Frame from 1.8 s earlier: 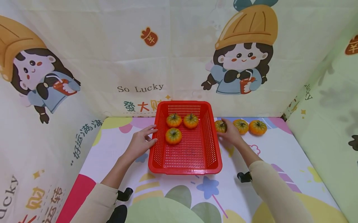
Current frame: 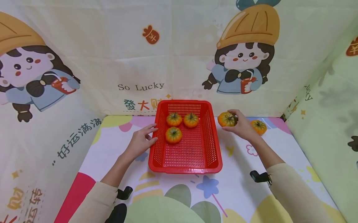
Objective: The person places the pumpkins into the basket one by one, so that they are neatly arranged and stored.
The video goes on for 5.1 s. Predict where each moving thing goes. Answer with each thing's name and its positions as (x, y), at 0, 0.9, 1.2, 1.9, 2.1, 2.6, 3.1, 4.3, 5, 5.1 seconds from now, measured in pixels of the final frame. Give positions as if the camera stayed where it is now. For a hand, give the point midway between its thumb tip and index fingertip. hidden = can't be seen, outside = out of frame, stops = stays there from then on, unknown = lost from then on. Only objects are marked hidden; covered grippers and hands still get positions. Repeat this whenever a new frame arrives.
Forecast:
small orange pumpkin: (227, 120) (210, 120) (202, 122) (193, 130) (192, 132) (191, 134) stops
right hand: (226, 119) (210, 121) (200, 122) (190, 131) (190, 133) (189, 137) (188, 137) (190, 134) (207, 120) (212, 118)

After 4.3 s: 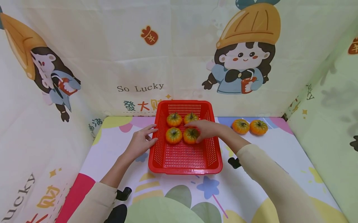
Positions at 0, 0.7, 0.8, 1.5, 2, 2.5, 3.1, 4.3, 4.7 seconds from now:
small orange pumpkin: (241, 126) (241, 126) (241, 126) (241, 126) (241, 126) (238, 127) (237, 126) (235, 126) (232, 124)
right hand: (190, 135) (207, 121) (212, 118) (238, 116) (238, 120) (239, 123) (238, 125) (235, 125) (232, 122)

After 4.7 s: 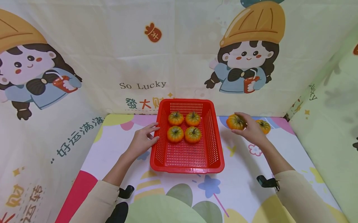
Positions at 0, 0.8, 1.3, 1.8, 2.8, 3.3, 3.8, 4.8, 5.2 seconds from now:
small orange pumpkin: (236, 123) (216, 125) (198, 132) (185, 143) (173, 154) stops
right hand: (234, 122) (214, 126) (195, 134) (182, 147) (171, 157) (171, 159) (171, 158) (190, 142) (205, 135)

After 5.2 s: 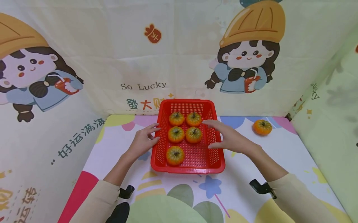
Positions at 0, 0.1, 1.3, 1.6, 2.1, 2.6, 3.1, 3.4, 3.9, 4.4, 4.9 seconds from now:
small orange pumpkin: (262, 128) (262, 128) (262, 128) (262, 128) (261, 127) (260, 127) (261, 126) (260, 124) (252, 122) (240, 122) (224, 125)
right hand: (206, 136) (212, 133) (263, 121) (264, 122) (262, 124) (262, 125) (261, 123) (260, 122) (251, 121) (238, 122) (222, 126)

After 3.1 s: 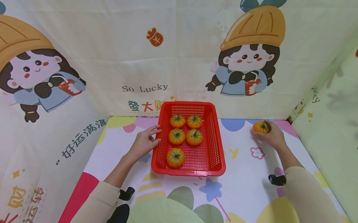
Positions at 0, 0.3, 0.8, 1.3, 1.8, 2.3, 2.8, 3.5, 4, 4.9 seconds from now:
small orange pumpkin: (261, 128) (261, 127) (253, 124) (240, 124) (225, 126) (210, 131) (200, 140) (194, 152) (194, 156) (194, 157)
right hand: (262, 126) (260, 124) (252, 123) (239, 124) (223, 128) (208, 134) (197, 144) (192, 156) (191, 160) (191, 161)

